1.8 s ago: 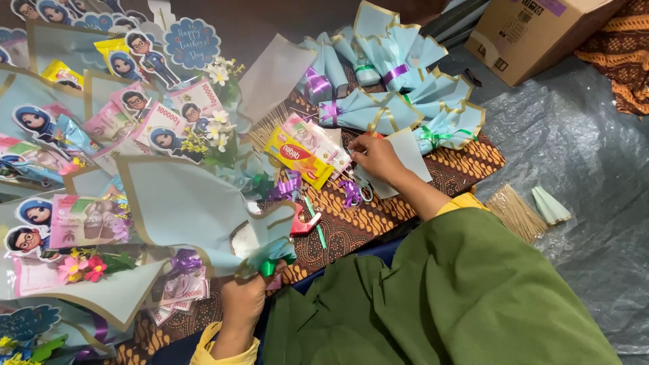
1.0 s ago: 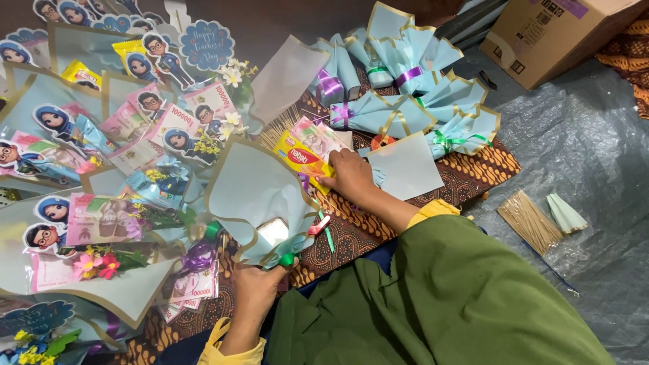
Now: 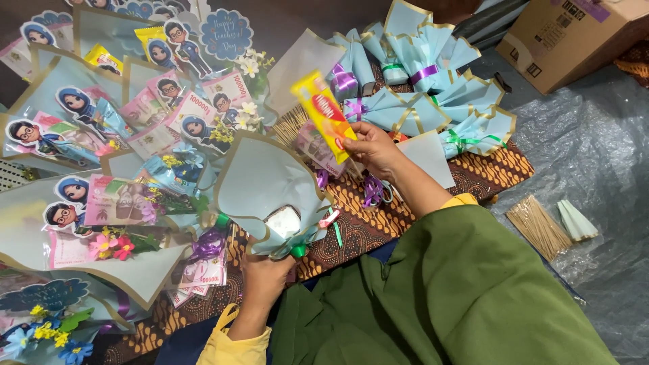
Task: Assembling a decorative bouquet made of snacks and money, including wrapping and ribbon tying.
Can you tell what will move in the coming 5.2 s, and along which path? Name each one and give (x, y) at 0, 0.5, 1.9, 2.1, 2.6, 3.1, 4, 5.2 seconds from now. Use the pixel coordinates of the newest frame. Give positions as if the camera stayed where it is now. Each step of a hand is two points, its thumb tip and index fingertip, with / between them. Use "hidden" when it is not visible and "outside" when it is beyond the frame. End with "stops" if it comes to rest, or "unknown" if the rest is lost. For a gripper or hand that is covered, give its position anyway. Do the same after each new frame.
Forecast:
light blue gold-edged bouquet wrapper with green ribbon: (272, 200) (279, 198) (283, 208) (286, 211) (281, 220) (291, 212) (291, 225) (299, 243)
yellow Nabati wafer packet on a stick: (324, 114) (371, 105) (347, 174) (344, 195) (322, 194) (324, 173) (338, 209) (371, 280)
left hand: (299, 250)/(280, 232) (301, 251)/(286, 235) (305, 250)/(277, 218) (305, 249)/(274, 219) (312, 246)/(283, 212) (311, 257)/(292, 225) (313, 252)/(290, 219) (312, 253)/(290, 219)
right hand: (343, 142)/(346, 132) (353, 137)/(359, 124) (328, 211)/(336, 190) (321, 221)/(326, 202) (323, 213)/(318, 196) (319, 196)/(318, 170) (338, 225)/(332, 198) (373, 279)/(356, 252)

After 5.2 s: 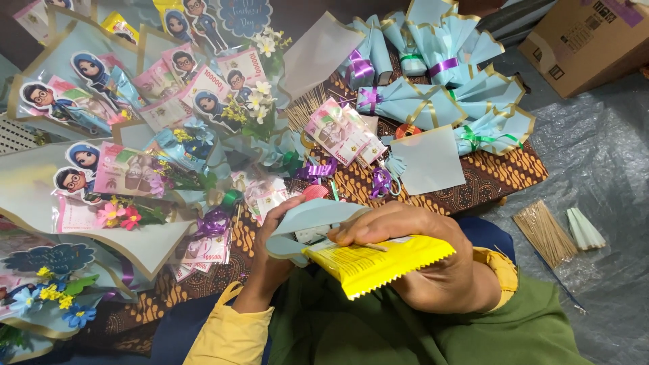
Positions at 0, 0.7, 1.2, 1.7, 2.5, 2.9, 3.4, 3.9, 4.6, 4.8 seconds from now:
light blue gold-edged bouquet wrapper with green ribbon: (302, 227) (301, 227) (302, 224) (303, 224) (310, 210) (325, 210) (342, 220) (338, 212) (335, 215) (332, 216)
yellow Nabati wafer packet on a stick: (377, 262) (368, 280) (366, 260) (369, 255) (359, 196) (361, 175) (362, 164) (374, 154) (380, 166) (376, 180)
left hand: (315, 238)/(296, 202) (307, 232)/(289, 201) (311, 234)/(291, 200) (312, 234)/(292, 200) (321, 244)/(306, 203) (327, 253)/(317, 217) (329, 261)/(319, 219) (328, 256)/(315, 217) (329, 252)/(316, 211) (330, 252)/(315, 208)
right hand: (379, 263)/(363, 235) (372, 289)/(356, 250) (370, 261)/(356, 234) (369, 254)/(357, 230) (363, 211)/(368, 168) (365, 176)/(383, 118) (369, 152)/(377, 105) (384, 143)/(400, 113) (392, 157)/(413, 123) (388, 177)/(408, 142)

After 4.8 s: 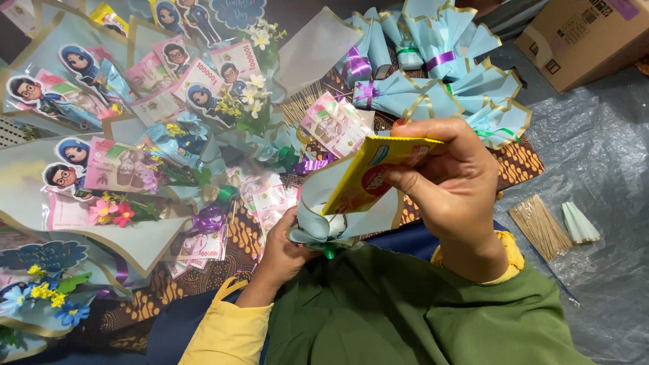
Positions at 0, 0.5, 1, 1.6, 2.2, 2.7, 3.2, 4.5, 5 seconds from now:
light blue gold-edged bouquet wrapper with green ribbon: (330, 211) (325, 212) (325, 211) (322, 214) (321, 221) (321, 216) (318, 205) (313, 210) (316, 212)
yellow Nabati wafer packet on a stick: (373, 172) (374, 190) (370, 194) (372, 193) (376, 206) (363, 196) (353, 184) (335, 172) (327, 179)
left hand: (327, 246)/(312, 203) (325, 245)/(310, 202) (326, 245)/(310, 202) (325, 247)/(310, 203) (324, 242)/(312, 203) (324, 244)/(311, 204) (324, 245)/(309, 205) (321, 247)/(304, 214) (328, 251)/(311, 209)
right hand: (386, 170)/(406, 134) (387, 190)/(410, 158) (384, 193)/(409, 164) (386, 195)/(410, 165) (381, 215)/(403, 182) (378, 197)/(395, 166) (366, 176)/(374, 151) (340, 162)/(344, 138) (332, 170)/(329, 136)

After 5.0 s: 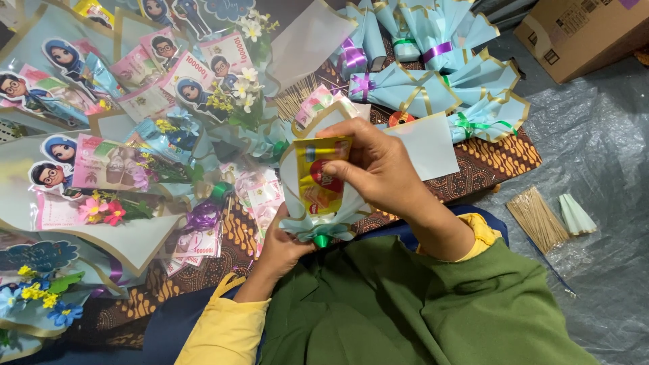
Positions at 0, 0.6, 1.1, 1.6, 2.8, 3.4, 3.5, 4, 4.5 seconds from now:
light blue gold-edged bouquet wrapper with green ribbon: (312, 208) (288, 183) (280, 185) (280, 183) (295, 186) (299, 192) (295, 192) (298, 219) (299, 222)
yellow Nabati wafer packet on a stick: (321, 175) (265, 162) (261, 167) (255, 166) (289, 163) (292, 180) (287, 187) (332, 256) (339, 261)
pink banknote on a stick: (331, 106) (331, 106) (335, 113) (366, 79) hidden (395, 94) (388, 134) (389, 201) (388, 207)
left hand: (325, 247)/(307, 206) (314, 229)/(300, 206) (323, 228)/(304, 207) (319, 229)/(300, 211) (310, 232)/(290, 204) (307, 235)/(291, 208) (308, 233)/(294, 207) (296, 220)/(278, 195) (297, 216)/(278, 194)
right hand: (327, 166)/(322, 132) (379, 106)/(377, 101) (342, 142)/(338, 117) (363, 113)/(367, 104) (375, 98)/(394, 72) (358, 138)/(359, 129) (340, 162)/(339, 152) (350, 211)/(346, 207) (353, 225)/(354, 205)

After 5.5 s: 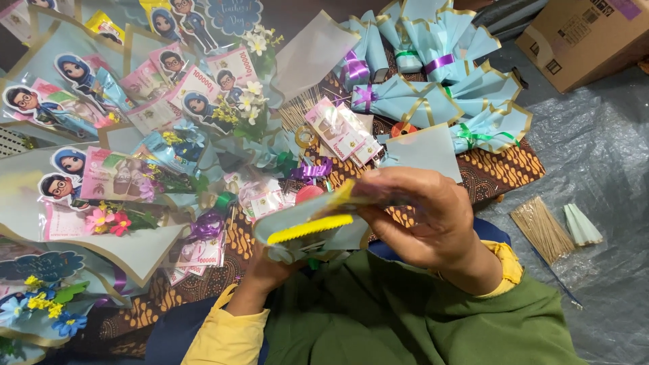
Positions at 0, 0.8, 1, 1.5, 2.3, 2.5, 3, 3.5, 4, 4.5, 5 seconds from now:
light blue gold-edged bouquet wrapper with green ribbon: (309, 231) (322, 243) (330, 246) (332, 244) (341, 246) (341, 246) (333, 239) (322, 215) (328, 211) stops
yellow Nabati wafer packet on a stick: (309, 233) (372, 289) (365, 307) (375, 296) (383, 303) (387, 300) (380, 281) (343, 206) (333, 198) (331, 193) (324, 186)
pink banknote on a stick: (355, 195) (373, 238) (391, 280) (392, 257) (415, 266) (418, 259) (403, 244) (363, 173) (349, 153) (345, 148) (354, 160)
left hand: (311, 253)/(291, 214) (307, 242)/(303, 218) (297, 235)/(298, 216) (303, 236)/(296, 218) (314, 247)/(294, 218) (313, 245)/(292, 217) (321, 250)/(293, 216) (322, 252)/(303, 212) (323, 261)/(311, 227) (325, 262)/(312, 225) (320, 260)/(304, 223)
right hand: (370, 209)/(376, 176) (396, 214)/(400, 207) (396, 271)/(405, 249) (415, 236)/(407, 228) (435, 258)/(429, 245) (435, 252)/(434, 234) (411, 241)/(419, 227) (379, 155)/(380, 159) (363, 145)/(366, 143) (348, 144)/(353, 144) (350, 145)/(352, 143)

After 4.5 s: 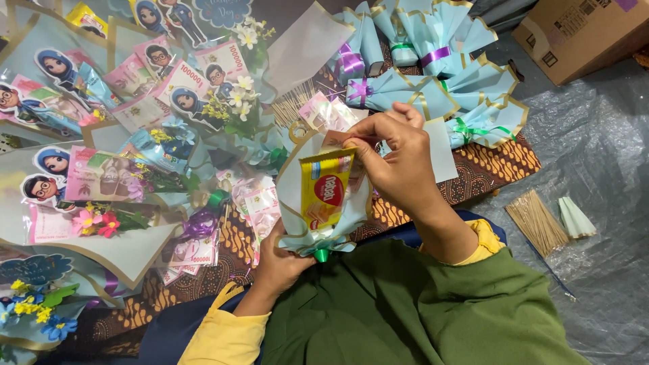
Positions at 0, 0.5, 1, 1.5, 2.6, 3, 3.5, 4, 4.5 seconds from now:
light blue gold-edged bouquet wrapper with green ribbon: (322, 205) (321, 204) (315, 198) (249, 177) (294, 189) (321, 200) (320, 208) (315, 218) (314, 229)
yellow Nabati wafer packet on a stick: (327, 190) (320, 183) (312, 178) (223, 147) (291, 168) (335, 185) (357, 193) (356, 207) (358, 241)
pink banknote on a stick: (340, 144) (349, 156) (340, 142) (245, 111) (314, 133) (353, 155) (356, 176) hidden hidden
pink banknote on a stick: (320, 112) (320, 112) (320, 112) (328, 121) (368, 67) (377, 81) (502, 47) (409, 132) (357, 219)
left hand: (322, 259)/(308, 222) (316, 257)/(300, 220) (323, 257)/(306, 217) (288, 231)/(266, 204) (301, 244)/(284, 215) (306, 249)/(294, 209) (296, 246)/(296, 209) (306, 238)/(297, 207) (312, 248)/(300, 210)
right hand: (343, 140)/(348, 140) (345, 141)/(347, 139) (353, 113)/(349, 105) (350, 136)/(351, 127) (379, 105)/(379, 78) (371, 107)/(384, 73) (478, 68)/(540, 15) (408, 144)/(462, 77) (394, 220)/(393, 215)

